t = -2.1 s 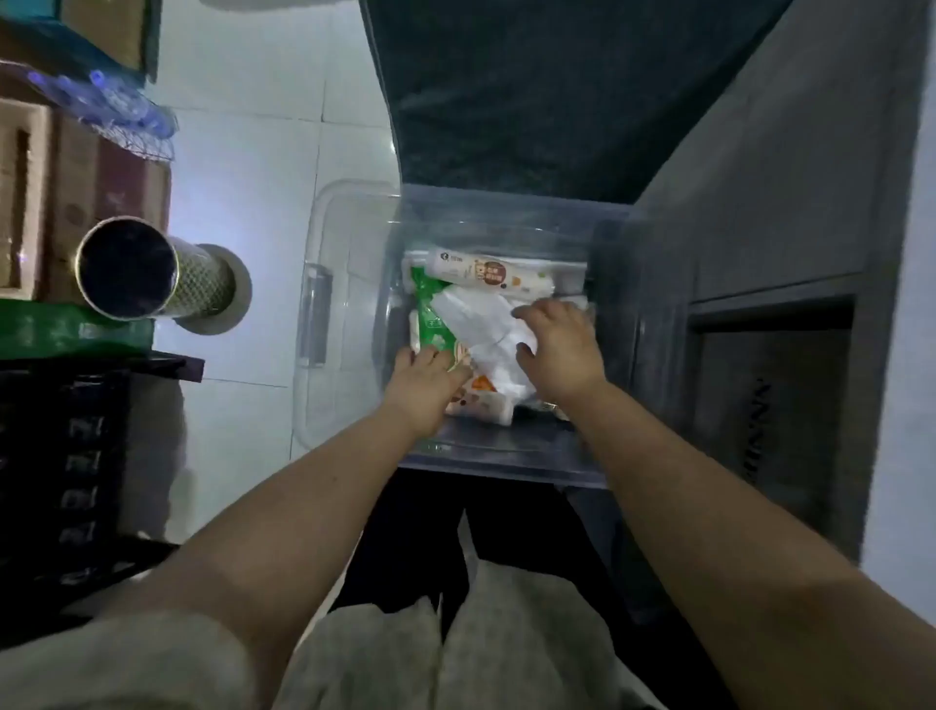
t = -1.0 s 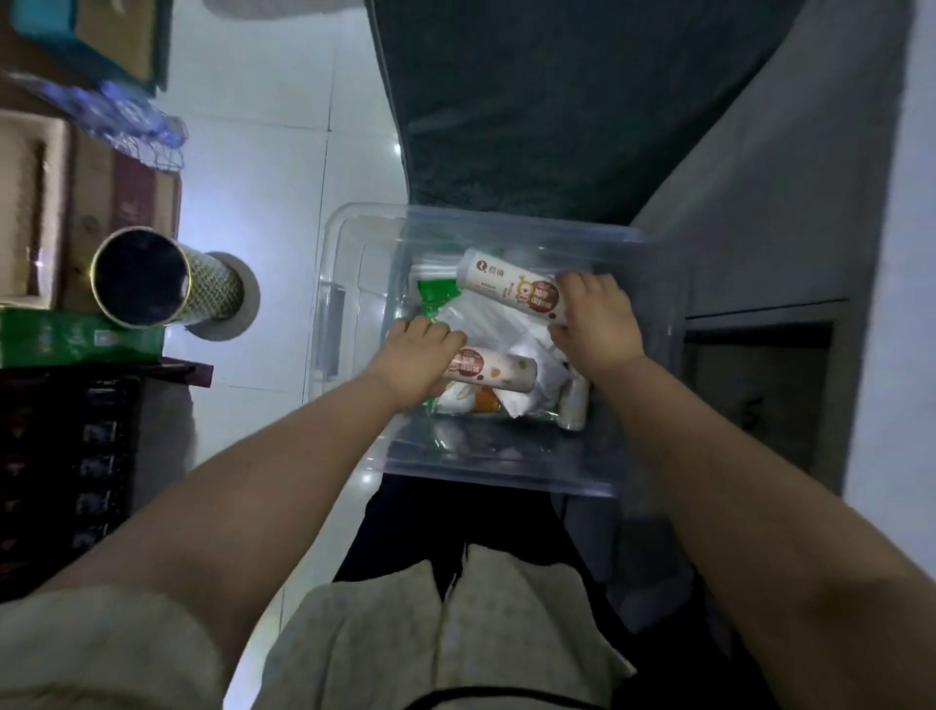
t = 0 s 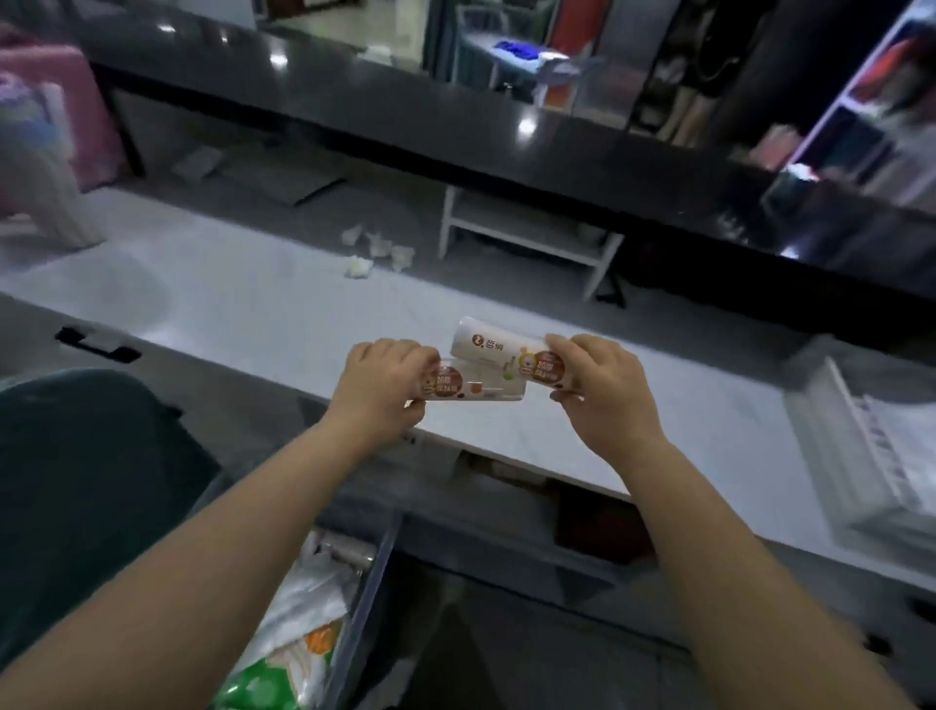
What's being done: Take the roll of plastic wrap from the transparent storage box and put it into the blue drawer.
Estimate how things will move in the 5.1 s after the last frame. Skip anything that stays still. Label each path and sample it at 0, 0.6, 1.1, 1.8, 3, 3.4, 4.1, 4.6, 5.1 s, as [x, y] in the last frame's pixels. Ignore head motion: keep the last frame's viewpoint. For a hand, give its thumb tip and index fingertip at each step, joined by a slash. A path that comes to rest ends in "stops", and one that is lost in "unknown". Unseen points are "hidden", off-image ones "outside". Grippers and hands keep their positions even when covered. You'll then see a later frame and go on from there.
white labelled plastic wrap roll: [524, 356] outside outside outside outside stops
white labelled plastic wrap roll: [453, 381] outside outside outside outside outside outside outside outside
left hand: [419, 403]/[429, 363] [934, 591]/outside outside outside outside outside outside outside outside
right hand: [563, 398]/[557, 342] outside outside outside outside outside outside outside outside

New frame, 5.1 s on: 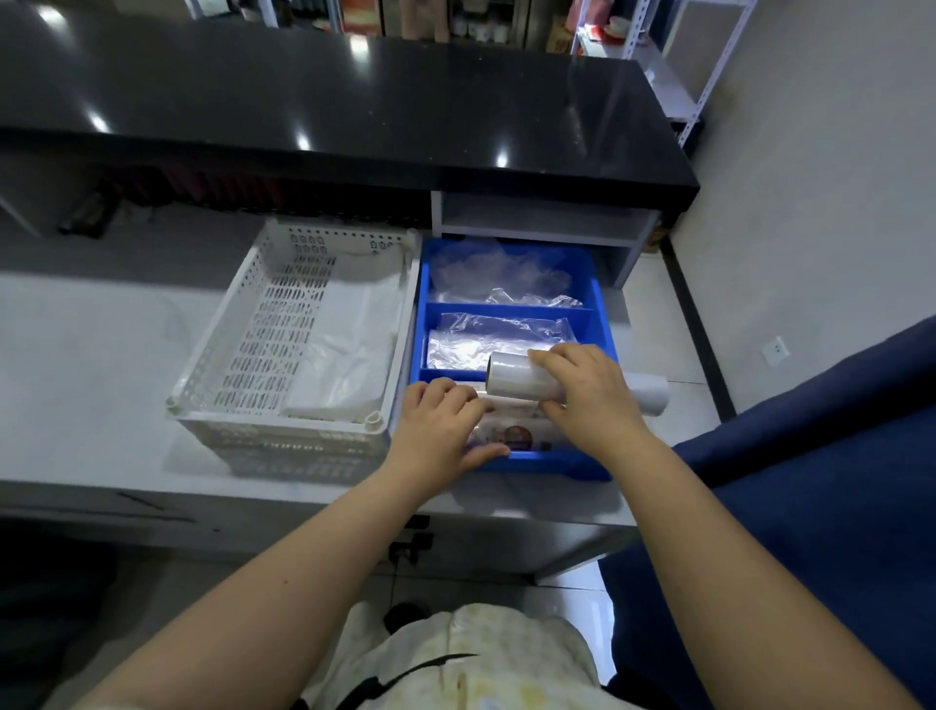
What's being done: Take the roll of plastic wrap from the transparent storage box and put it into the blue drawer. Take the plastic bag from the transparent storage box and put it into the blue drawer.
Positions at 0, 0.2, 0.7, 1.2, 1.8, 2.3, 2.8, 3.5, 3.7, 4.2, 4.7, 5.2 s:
unlabelled clear cling film roll: [576, 385] [568, 389] [513, 407] stops
left hand: [504, 446]/[481, 407] [491, 441]/[466, 418] [429, 390]/[405, 366] [70, 474]/[41, 448] outside outside outside outside outside outside outside outside
right hand: [549, 398]/[537, 351] [539, 400]/[524, 357] [474, 417]/[456, 377] [143, 460]/[110, 432] outside outside outside outside outside outside outside outside

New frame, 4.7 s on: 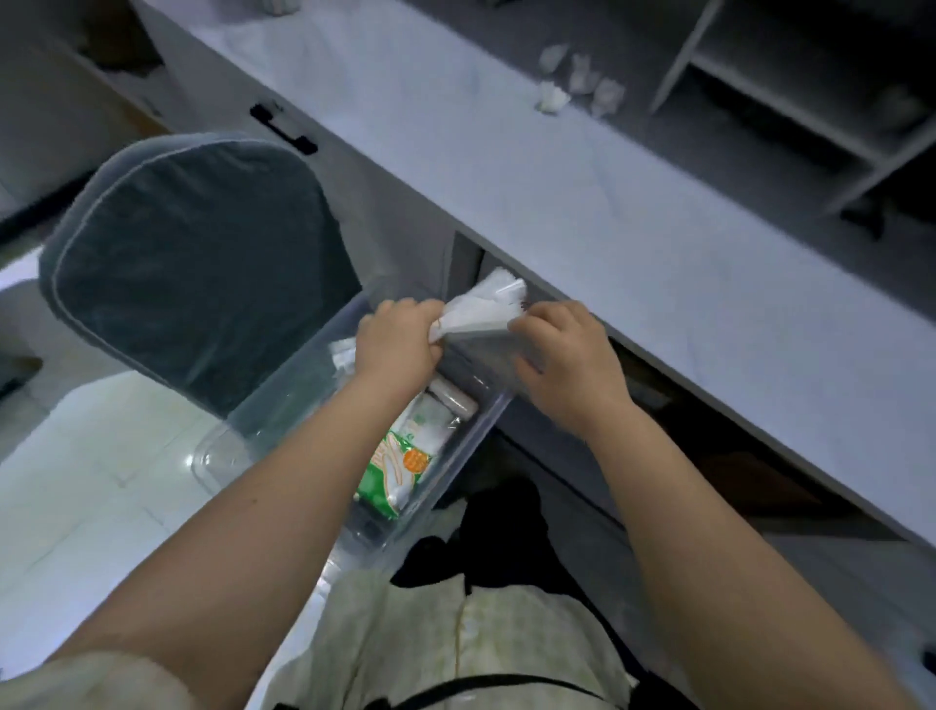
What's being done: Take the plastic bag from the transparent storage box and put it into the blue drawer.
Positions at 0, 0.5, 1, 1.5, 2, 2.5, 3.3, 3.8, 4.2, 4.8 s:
folded whitish plastic bags: [439, 322] outside outside outside outside outside outside outside outside outside
left hand: [432, 342]/[440, 317] outside outside outside outside outside outside outside outside outside
right hand: [523, 357]/[518, 330] outside outside outside outside outside outside outside outside outside

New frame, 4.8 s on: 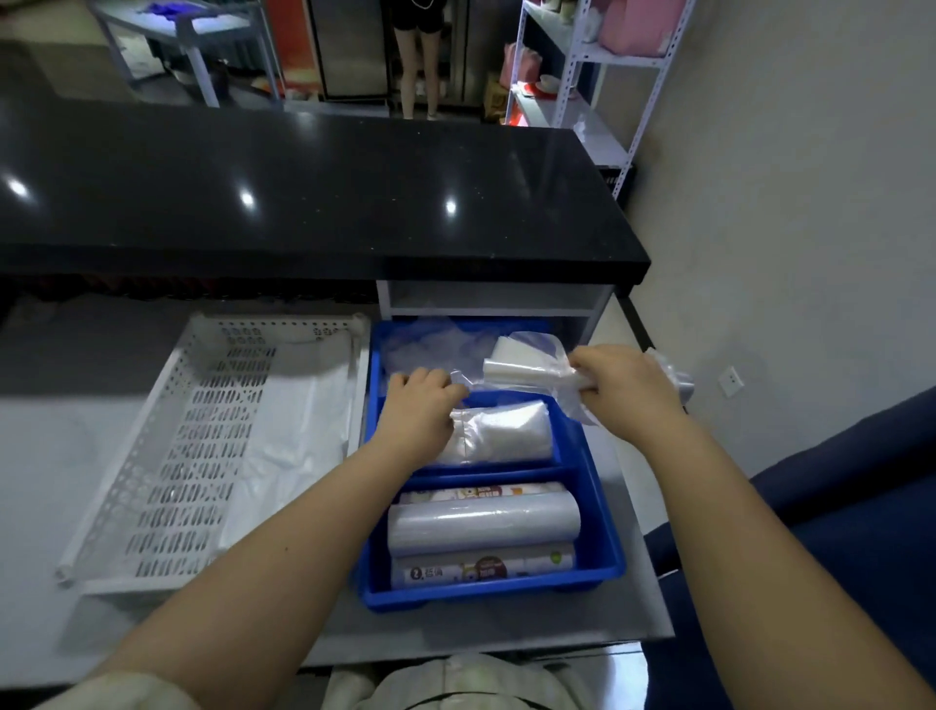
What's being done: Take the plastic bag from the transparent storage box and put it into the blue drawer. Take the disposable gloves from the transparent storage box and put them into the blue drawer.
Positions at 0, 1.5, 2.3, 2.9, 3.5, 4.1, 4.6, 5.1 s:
folded whitish plastic bags: [480, 435] [403, 477] hidden hidden hidden hidden hidden hidden
thin clear plastic bags: [578, 375] [481, 432] stops
left hand: [448, 415]/[467, 386] outside outside outside outside outside outside outside
right hand: [574, 390]/[569, 382] [89, 594]/[51, 574] outside outside outside outside outside outside

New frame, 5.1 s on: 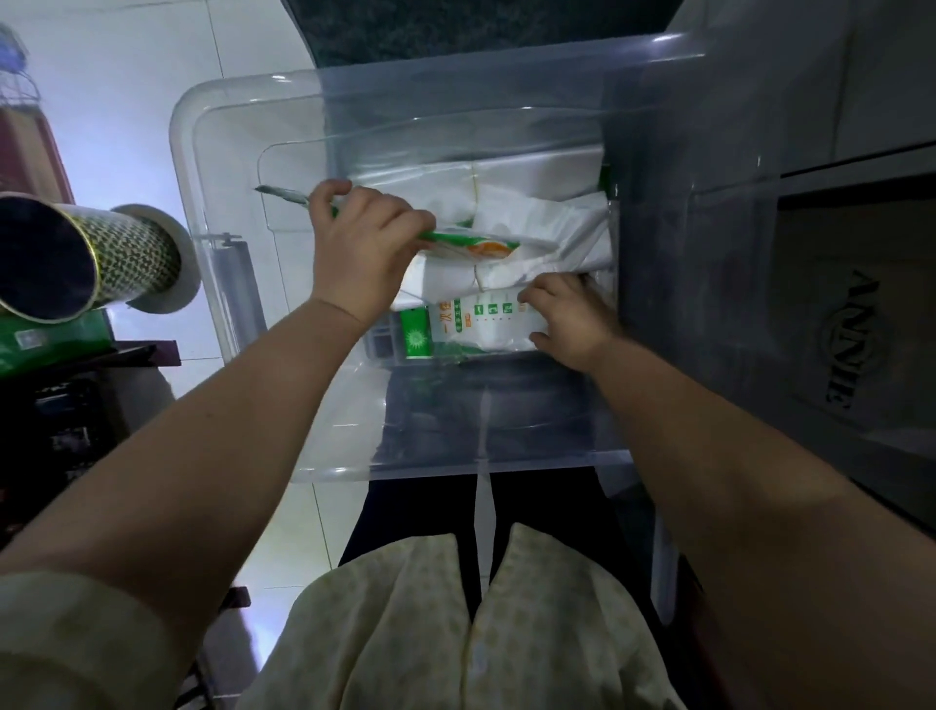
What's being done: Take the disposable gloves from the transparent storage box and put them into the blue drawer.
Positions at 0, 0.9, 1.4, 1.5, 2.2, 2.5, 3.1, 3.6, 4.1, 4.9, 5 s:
green disposable glove packet: [402, 227] [405, 224] [500, 196] [561, 162] outside outside outside outside outside outside outside
green disposable glove packet: [480, 322] [480, 322] [626, 271] [698, 272] outside outside outside outside hidden hidden hidden
left hand: [419, 224]/[420, 224] [432, 236]/[437, 226] [599, 230]/[647, 192] [718, 216]/[784, 168] outside outside outside outside outside outside outside
right hand: [537, 337]/[524, 296] [577, 314]/[555, 288] [884, 284]/[885, 269] outside outside outside outside outside outside outside outside

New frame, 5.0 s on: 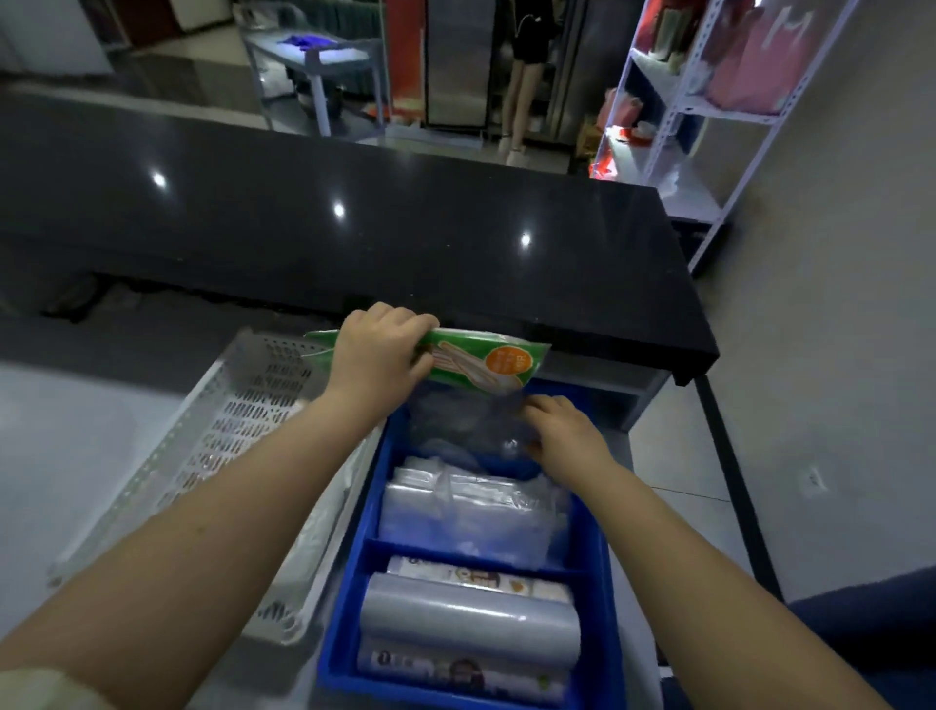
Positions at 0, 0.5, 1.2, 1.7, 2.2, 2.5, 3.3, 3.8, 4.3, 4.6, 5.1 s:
green disposable glove packet: [434, 357] [437, 357] [433, 361] [446, 372] [514, 416] [496, 418] [485, 431] [487, 406] stops
loose clear plastic gloves: [468, 423] [469, 432] [451, 440] [464, 446] [527, 487] [516, 484] [503, 467] [483, 435] [489, 454] stops
left hand: [423, 355]/[426, 328] [426, 351]/[427, 325] [422, 356]/[426, 331] [437, 360]/[443, 333] [515, 401]/[532, 371] [490, 410]/[507, 380] [474, 418]/[501, 394] [482, 428]/[488, 393] [468, 445]/[480, 429] [471, 468]/[467, 470] [474, 478]/[470, 466]
right hand: [530, 442]/[521, 412] [510, 470]/[494, 436] [493, 460]/[471, 432] [528, 456]/[512, 439] [574, 494]/[573, 472] [555, 502]/[562, 478] [546, 492]/[544, 460] [521, 452]/[506, 435] [522, 476]/[509, 449] [516, 477]/[506, 446] [502, 484]/[503, 467]

